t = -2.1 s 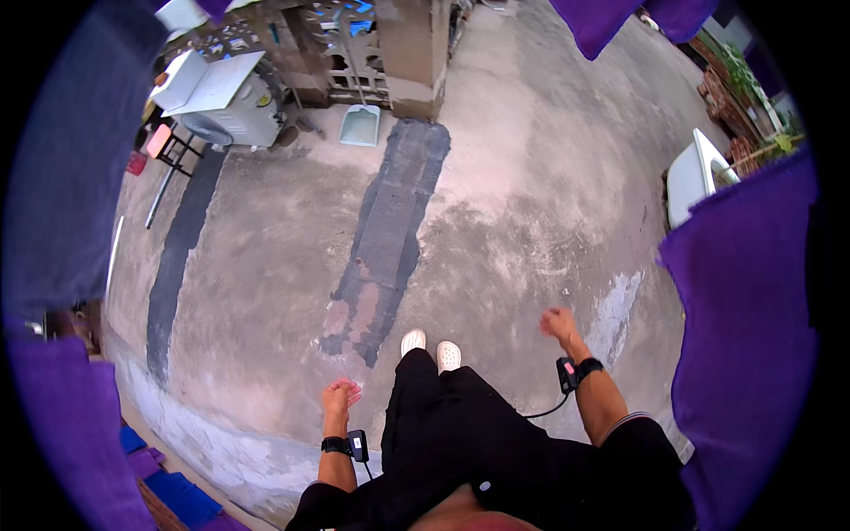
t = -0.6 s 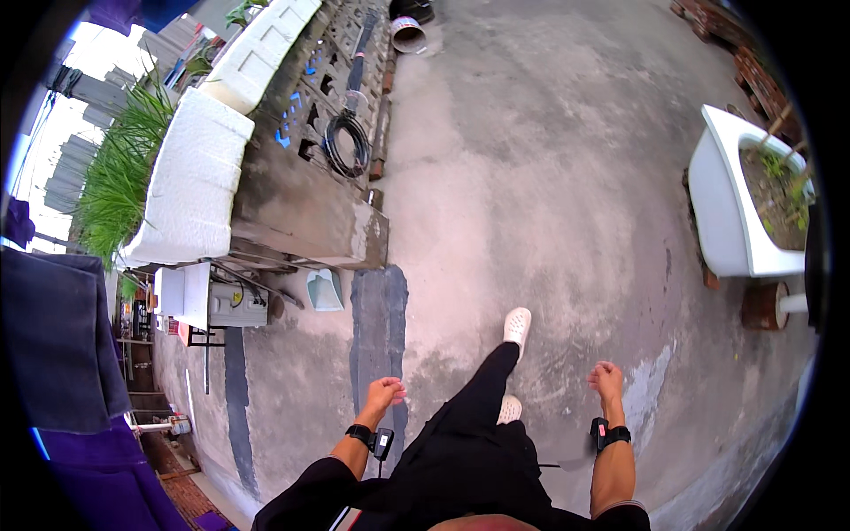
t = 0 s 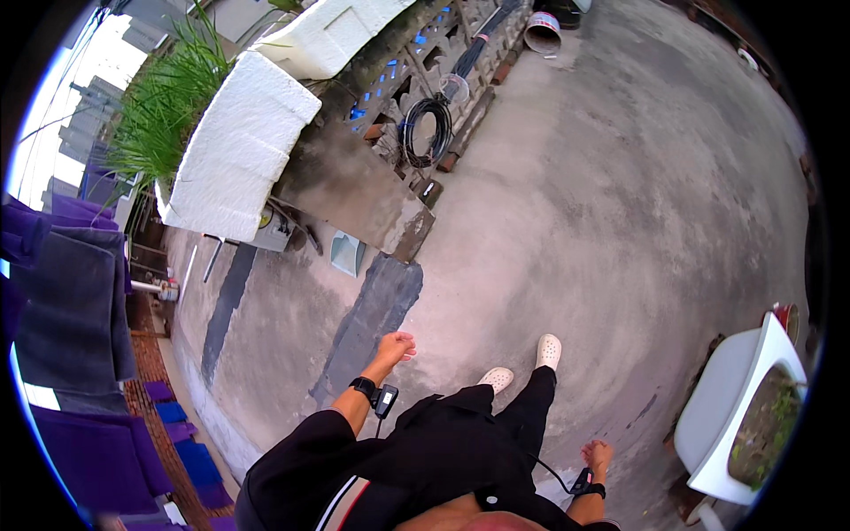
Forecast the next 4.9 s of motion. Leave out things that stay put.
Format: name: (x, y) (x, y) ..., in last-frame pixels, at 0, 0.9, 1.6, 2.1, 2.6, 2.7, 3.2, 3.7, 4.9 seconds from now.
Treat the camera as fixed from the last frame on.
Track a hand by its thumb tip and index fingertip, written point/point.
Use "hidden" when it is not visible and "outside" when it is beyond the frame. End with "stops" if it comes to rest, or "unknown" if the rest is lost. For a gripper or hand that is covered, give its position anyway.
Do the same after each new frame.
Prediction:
rusty pointed knife: hidden hidden (302, 90) (308, 75) (465, 178) (441, 215) (364, 366) (328, 405) (318, 507)
left hand: (399, 338)/(399, 333) (396, 359)/(397, 357) (434, 395)/(434, 396) (429, 352)/(431, 354) (455, 371)/(453, 371) (457, 386)/(455, 386) (466, 448)/(467, 446) (465, 479)/(468, 476) outside
right hand: (583, 434)/(581, 433) (508, 190)/(506, 185) (313, 107)/(300, 98) (323, 74)/(316, 72) (483, 177)/(478, 182) (463, 214)/(459, 220) (375, 354)/(382, 360) (333, 402)/(341, 403) (318, 504)/(322, 504)

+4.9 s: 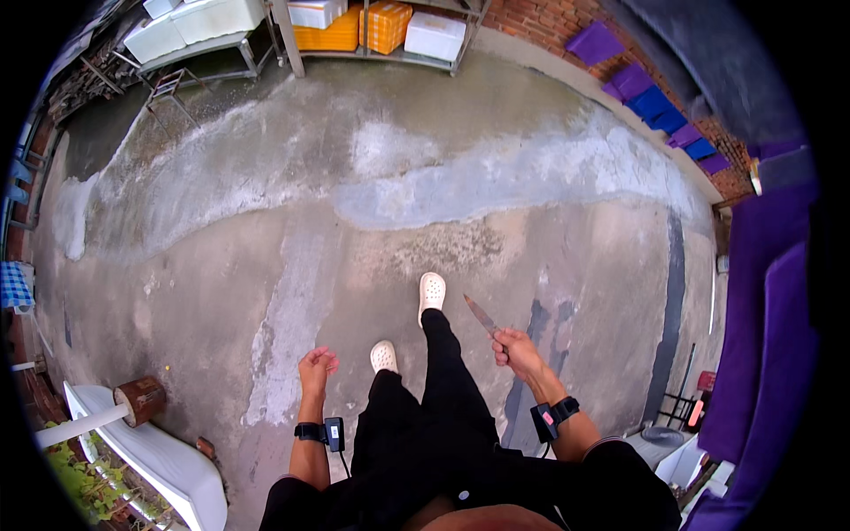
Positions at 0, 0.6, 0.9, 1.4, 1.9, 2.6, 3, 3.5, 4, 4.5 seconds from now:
rusty pointed knife: (483, 319) (510, 202) (503, 190) (544, 200) (553, 33) outside outside outside outside outside
left hand: (313, 349)/(313, 343) (337, 259)/(337, 255) (331, 214)/(331, 211) (414, 95)/(409, 92) (488, 7)/(482, 5) outside outside outside outside outside
right hand: (484, 328)/(477, 332) (507, 212)/(504, 218) (501, 198)/(496, 202) (536, 200)/(531, 203) (549, 38)/(544, 40) outside outside outside stops

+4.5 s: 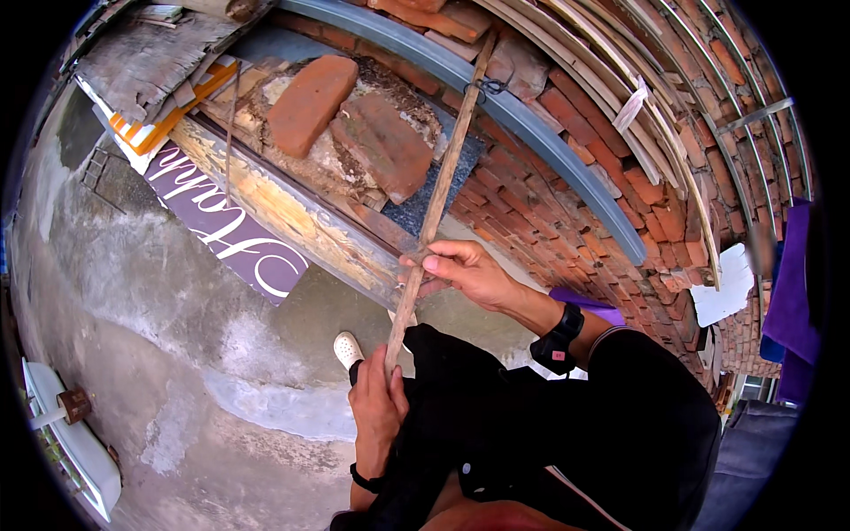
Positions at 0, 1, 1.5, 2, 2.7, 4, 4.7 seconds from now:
rusty pointed knife: (394, 236) (508, 103) (526, 63) (519, 39) hidden hidden hidden
long thin wooden stick: (440, 192) (450, 193) (449, 192) (456, 191) (462, 188) (457, 184) (459, 181)
left hand: (380, 364)/(370, 341) (403, 366)/(388, 339) (405, 368)/(389, 336) (415, 376)/(398, 339) (425, 383)/(404, 340) (414, 387)/(401, 342) (415, 386)/(401, 341)
right hand: (416, 257)/(398, 258) (508, 108)/(507, 114) (524, 77)/(516, 74) (511, 44)/(514, 45) (503, 36)/(511, 24) stops

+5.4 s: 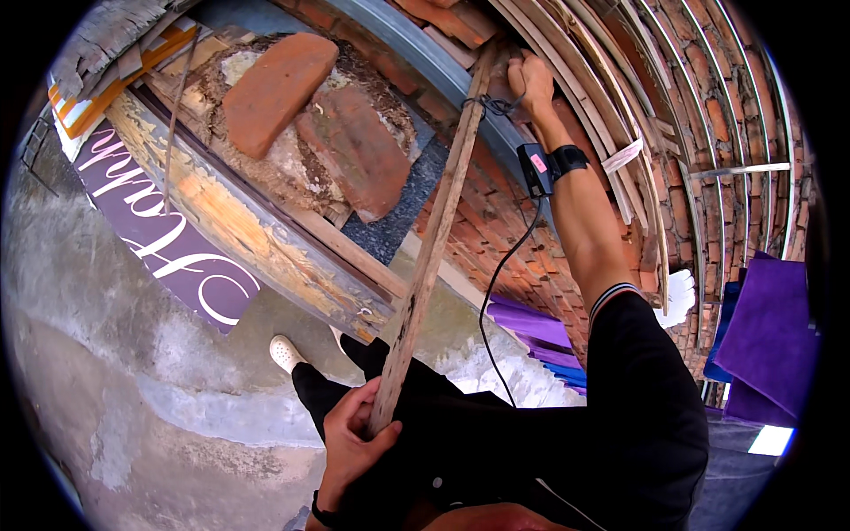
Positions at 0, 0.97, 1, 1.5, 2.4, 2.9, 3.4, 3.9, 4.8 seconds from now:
left hand: (385, 423)/(368, 378) (382, 424)/(363, 378) (381, 425)/(362, 379) (374, 433)/(353, 385) (372, 431)/(351, 381) (374, 436)/(352, 387) (370, 431)/(347, 382) (374, 438)/(352, 385) (361, 435)/(342, 383)
right hand: (501, 51)/(505, 41) (484, 36)/(492, 38) (483, 33)/(490, 38) (482, 38)/(490, 39) (479, 38)/(495, 47) (481, 38)/(493, 37) (484, 43)/(494, 39) (488, 42)/(495, 51) (491, 45)/(498, 42)

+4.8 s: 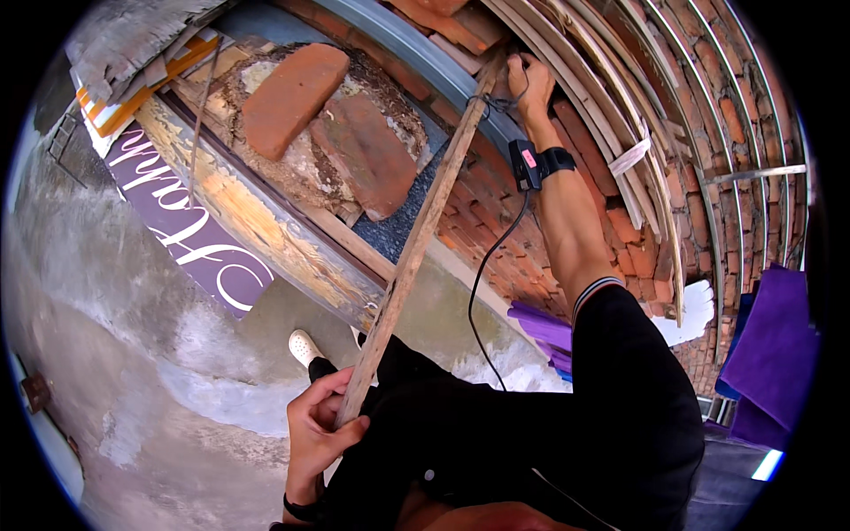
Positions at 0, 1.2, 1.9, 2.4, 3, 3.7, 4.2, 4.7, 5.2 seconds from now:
rusty pointed knife: hidden (561, 124) (575, 128) (546, 182) hidden hidden hidden (390, 216) (404, 218)
long thin wooden stick: (429, 212) (425, 208) (424, 211) (412, 207) (412, 211) (414, 224) (412, 217) (402, 215) (417, 218)
left hand: (351, 419)/(338, 369) (346, 416)/(331, 364) (351, 414)/(335, 367) (334, 413)/(321, 364) (334, 401)/(322, 352) (348, 397)/(337, 351) (345, 389)/(334, 343) (332, 388)/(323, 339) (362, 390)/(349, 345)
right hand: (496, 48)/(505, 45) (571, 128)/(571, 125) (581, 127)/(581, 130) (550, 133)/(544, 132) (478, 118)/(470, 129) (429, 127)/(417, 144) (430, 136)/(419, 143) (427, 133)/(416, 141) (437, 134)/(426, 142)

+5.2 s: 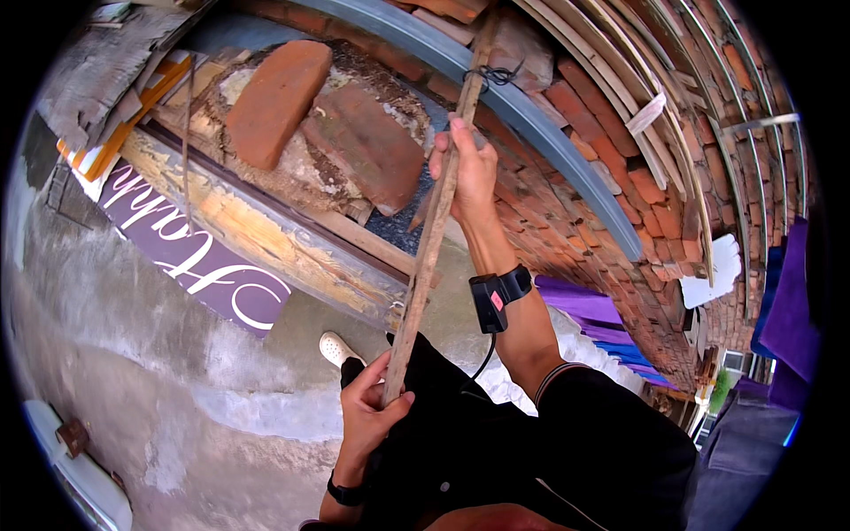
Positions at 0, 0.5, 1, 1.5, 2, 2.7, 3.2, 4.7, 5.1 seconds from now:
rusty pointed knife: (424, 207) (457, 209) (459, 215) (475, 228) (523, 188) (591, 131) (529, 43) hidden hidden
long thin wooden stick: (438, 206) (435, 208) (447, 212) (448, 213) (447, 206) (453, 228) (459, 209) (469, 199) (469, 196)
left hand: (400, 393)/(382, 348) (388, 388)/(374, 341) (406, 402)/(390, 356) (418, 402)/(404, 367) (422, 401)/(410, 366) (428, 393)/(421, 353) (431, 401)/(421, 362) (443, 412)/(426, 370) (436, 418)/(422, 376)
right hand: (446, 114)/(436, 123) (450, 110)/(430, 123) (442, 120)/(432, 139) (450, 124)/(433, 136) (543, 112)/(524, 126) (613, 131)/(598, 118) (526, 44)/(527, 34) outside/(486, 8) outside/(488, 13)

